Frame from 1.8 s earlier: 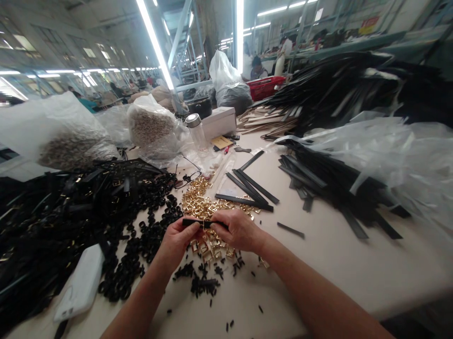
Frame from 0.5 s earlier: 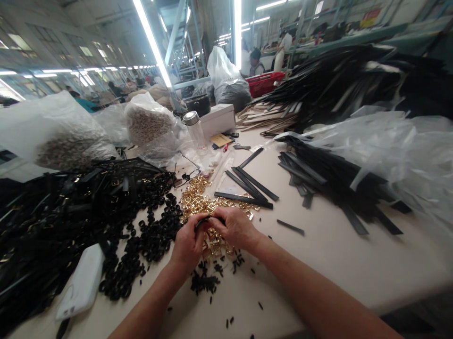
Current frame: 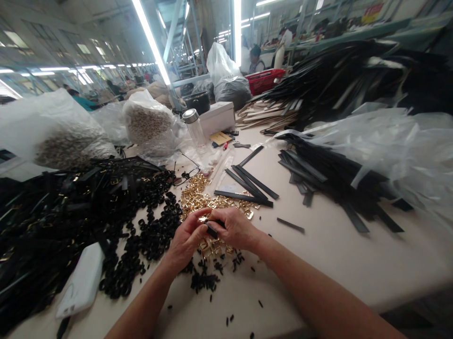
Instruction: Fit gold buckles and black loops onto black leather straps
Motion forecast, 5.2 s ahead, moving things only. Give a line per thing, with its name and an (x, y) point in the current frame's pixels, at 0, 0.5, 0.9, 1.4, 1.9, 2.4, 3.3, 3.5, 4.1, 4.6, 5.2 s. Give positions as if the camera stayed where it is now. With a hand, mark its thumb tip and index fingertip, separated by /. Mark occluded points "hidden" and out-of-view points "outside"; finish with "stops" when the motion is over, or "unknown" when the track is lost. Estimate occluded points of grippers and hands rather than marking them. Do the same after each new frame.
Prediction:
black leather strap: (211, 230) (206, 228) (208, 233) (211, 238) (211, 238) (206, 210) (201, 188) (198, 191) (196, 196) stops
gold buckle: (203, 219) (205, 222) (207, 224) (211, 226) (210, 225) (204, 220) hidden hidden hidden hidden hidden
small black loop: hidden hidden hidden hidden hidden hidden hidden hidden (186, 239) (183, 227) (195, 219)
left hand: (206, 225)/(209, 212) (203, 224)/(202, 223) (210, 233)/(208, 227) (212, 234)/(210, 235) (209, 235)/(204, 240) (203, 224)/(202, 227) (153, 213)/(155, 211) (168, 244)/(168, 248) (184, 244)/(186, 243) (185, 231)/(184, 236) (192, 220)/(192, 220)
right hand: (210, 224)/(210, 228) (206, 222)/(219, 231) (205, 222)/(219, 228) (208, 219)/(221, 225) (210, 216)/(220, 220) (202, 227)/(203, 223) (211, 207)/(209, 216) (209, 210)/(211, 220) (208, 216)/(212, 225) (207, 219)/(215, 228) (206, 219)/(211, 228)

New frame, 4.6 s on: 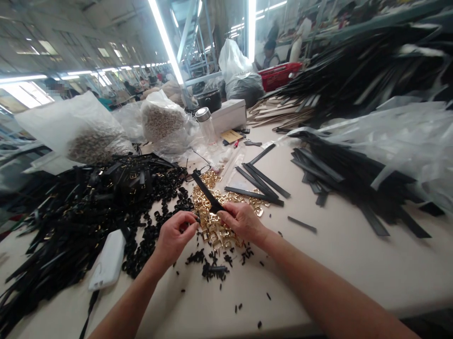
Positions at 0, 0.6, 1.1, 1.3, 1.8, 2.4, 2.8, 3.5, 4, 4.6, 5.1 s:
black leather strap: (209, 194) (207, 194) (201, 201) (203, 201) (202, 204) (210, 205) (212, 207) (210, 210) (208, 212) (211, 216) (211, 215)
small black loop: (196, 219) (207, 213) (208, 215) (210, 216) (210, 217) (215, 216) (216, 216) (211, 217) stops
left hand: (198, 224)/(196, 227) (205, 213)/(204, 214) (205, 215)/(204, 212) (208, 218)/(206, 214) (209, 218)/(208, 214) (211, 219)/(209, 216) (215, 221)/(212, 217) (209, 218)/(206, 214) (208, 219)/(206, 214) (210, 220)/(207, 215) (211, 222)/(207, 216)
right hand: (218, 214)/(226, 222) (217, 213)/(222, 222) (217, 217)/(220, 224) (218, 217)/(220, 222) (218, 222)/(223, 227) (222, 219)/(225, 223) (220, 219)/(224, 225) (214, 221)/(212, 211) (213, 220)/(208, 214) (217, 221)/(215, 220) (218, 220)/(219, 223)

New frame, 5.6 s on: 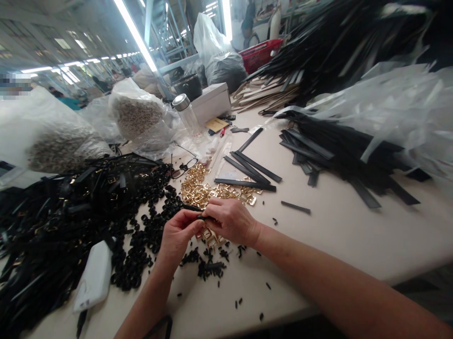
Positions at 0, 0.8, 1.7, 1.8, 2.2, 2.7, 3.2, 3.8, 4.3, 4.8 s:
black leather strap: (196, 211) (194, 209) (182, 200) (183, 200) (192, 202) (182, 216) (184, 217) (176, 223) (179, 216) (178, 214)
left hand: (203, 222)/(200, 218) (198, 215)/(196, 213) (197, 216)/(201, 213) (199, 217)/(202, 214) (202, 218)/(204, 220) (202, 225)/(200, 214) (192, 214)/(193, 213) (201, 226)/(199, 216) (200, 216)/(203, 211) (199, 216)/(202, 217)
right hand: (206, 218)/(209, 220) (207, 214)/(205, 214) (202, 217)/(199, 215) (203, 218)/(199, 217) (208, 217)/(206, 219) (209, 223)/(201, 226) (206, 222)/(206, 226) (211, 226)/(191, 231) (206, 217)/(190, 215) (204, 219)/(192, 215)

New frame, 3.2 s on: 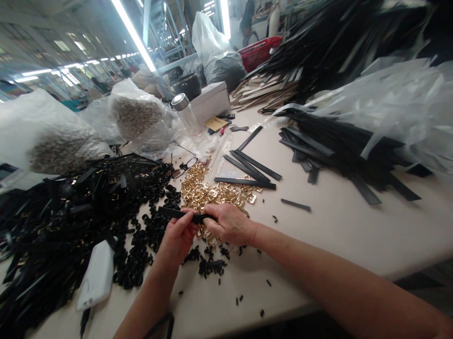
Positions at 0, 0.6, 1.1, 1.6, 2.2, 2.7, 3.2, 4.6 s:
black leather strap: (184, 216) (176, 222) (179, 215) (178, 213) (179, 206) (180, 207) (178, 212) (187, 213)
left hand: (192, 213)/(193, 212) (201, 224)/(199, 215) (200, 214)/(203, 209) (199, 215)/(202, 215) (190, 208)/(197, 205) (196, 210)/(200, 203) (194, 209)/(197, 206) (198, 213)/(200, 209)
right hand: (206, 220)/(207, 224) (211, 224)/(192, 229) (205, 216)/(190, 213) (204, 217)/(192, 214) (203, 215)/(198, 218) (204, 216)/(206, 218) (204, 222)/(202, 213) (205, 217)/(207, 217)

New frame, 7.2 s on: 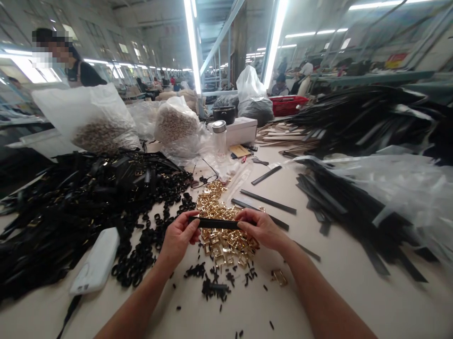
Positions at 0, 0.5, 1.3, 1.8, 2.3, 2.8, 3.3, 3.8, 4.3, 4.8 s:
black leather strap: (217, 224) (222, 225) (222, 225) (258, 209) (243, 219) (237, 216) (225, 228) (226, 233) (224, 238) (222, 232)
black leather strap: (219, 221) (221, 218) (261, 197) stops
left hand: (200, 219)/(199, 213) (206, 222)/(205, 220) (202, 222)/(201, 216) (223, 246)/(223, 226) (232, 260)/(232, 256) (210, 228)/(214, 234) (211, 230)/(214, 236) (211, 231)/(214, 230) (214, 233)/(216, 235) (212, 229)/(208, 228)
right hand: (239, 226)/(235, 223) (243, 220)/(242, 221) (228, 230)/(227, 224) (242, 225)/(235, 218) (236, 224)/(227, 220) (268, 198)/(267, 187) (226, 232)/(222, 225) (226, 232)/(228, 239) (224, 236)/(226, 239) (222, 236)/(221, 232)

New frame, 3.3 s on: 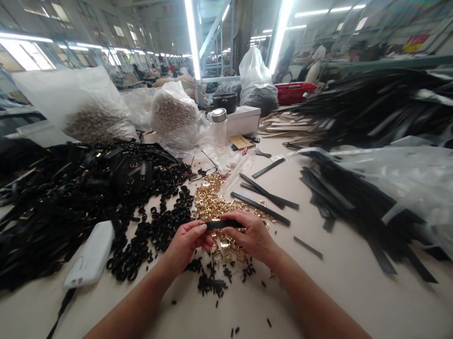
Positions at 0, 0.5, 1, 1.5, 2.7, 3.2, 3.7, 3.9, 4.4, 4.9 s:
black leather strap: (223, 224) (224, 230) (221, 234) (220, 228) (227, 229) (225, 231) (224, 231) (224, 230) (233, 225) (231, 226)
gold buckle: hidden (209, 226) (215, 232) (215, 227) (222, 227) (221, 227) (220, 229) (219, 228) (224, 221) (223, 223)
small black loop: hidden hidden hidden hidden hidden hidden (155, 232) (156, 231) (210, 224) (215, 225)
left hand: (208, 226)/(211, 231) (208, 227)/(211, 226) (211, 229)/(213, 231) (209, 225)/(205, 224) (147, 236)/(150, 234) (155, 237)/(162, 235) (154, 237)/(157, 233) (155, 235)/(158, 234) (210, 223)/(206, 219) (214, 225)/(210, 220)
right hand: (223, 228)/(220, 221) (224, 229)/(226, 235) (222, 232)/(224, 236) (219, 232)/(218, 228) (223, 228)/(225, 230) (222, 230)/(225, 232) (221, 231)/(223, 233) (220, 232)/(223, 233) (226, 225)/(227, 228) (225, 225)/(226, 228)

